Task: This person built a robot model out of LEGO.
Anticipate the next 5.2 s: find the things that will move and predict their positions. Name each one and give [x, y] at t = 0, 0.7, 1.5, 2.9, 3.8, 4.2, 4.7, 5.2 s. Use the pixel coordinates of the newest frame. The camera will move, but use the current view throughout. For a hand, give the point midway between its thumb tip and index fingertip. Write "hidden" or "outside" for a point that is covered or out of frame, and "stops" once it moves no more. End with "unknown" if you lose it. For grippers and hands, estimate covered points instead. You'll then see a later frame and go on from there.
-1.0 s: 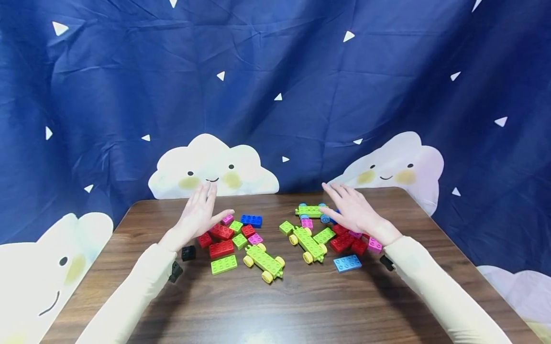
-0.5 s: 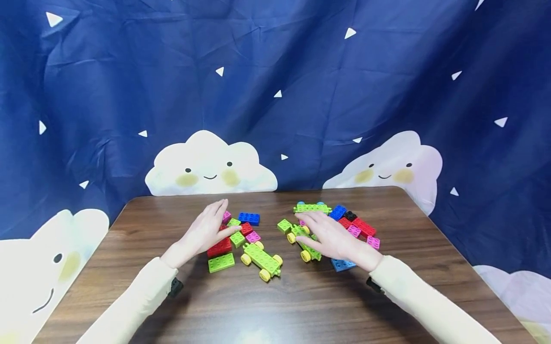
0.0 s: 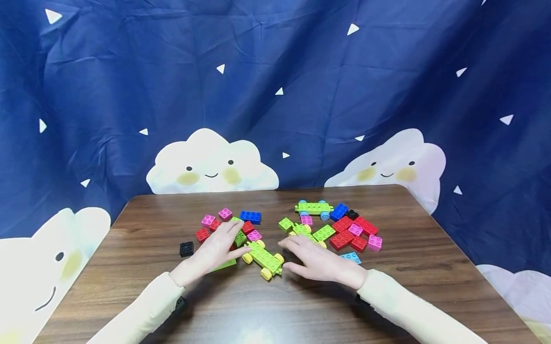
lime green wheeled base with yellow wheels: [263, 258] [264, 259] [264, 263] [269, 267] stops
left hand: [253, 236] [257, 252] [258, 253] [267, 256] stops
right hand: [287, 255] [285, 260] [284, 269] [285, 278] [288, 276] [300, 243] [316, 217] [315, 220]

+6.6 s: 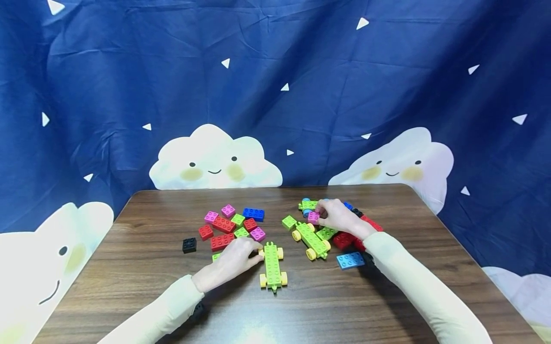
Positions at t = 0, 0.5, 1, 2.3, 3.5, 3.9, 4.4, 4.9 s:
pink square brick: [313, 218] [307, 215] [294, 231] [277, 251] [272, 253] stops
right hand: [322, 217] [316, 216] [303, 231] [286, 251] [281, 252] [278, 253] stops

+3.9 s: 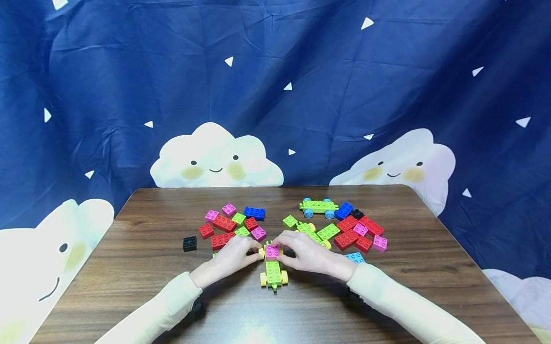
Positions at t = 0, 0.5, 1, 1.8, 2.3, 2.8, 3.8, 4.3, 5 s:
right hand: [280, 253] [278, 252] [275, 252] [276, 253] [276, 253] [279, 251] [280, 251] [281, 252] [299, 231]

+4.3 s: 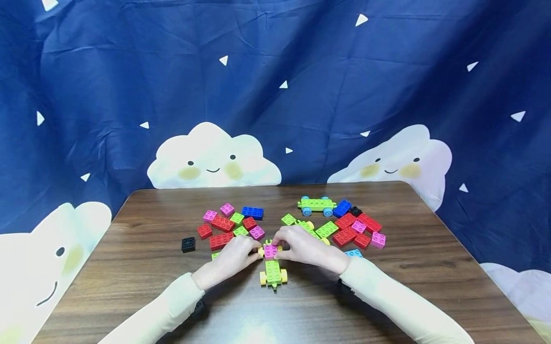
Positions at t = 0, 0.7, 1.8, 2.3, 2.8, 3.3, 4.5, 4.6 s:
lime green rectangular brick: [326, 229] [326, 229] [326, 229] [325, 229] [324, 227] [324, 221] [287, 246] [286, 246]
right hand: [280, 251] [297, 230] [329, 227] [328, 230] [329, 228] [329, 222] [291, 247] [289, 248]

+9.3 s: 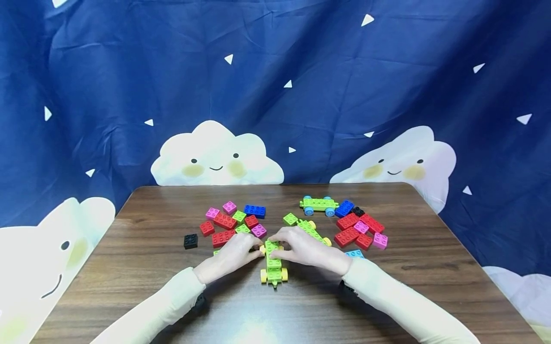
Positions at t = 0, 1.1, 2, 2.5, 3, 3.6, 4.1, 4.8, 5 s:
left hand: [269, 250] [270, 250] [270, 250] [271, 250] [258, 235] [221, 217] [214, 223] [214, 229] [213, 224]

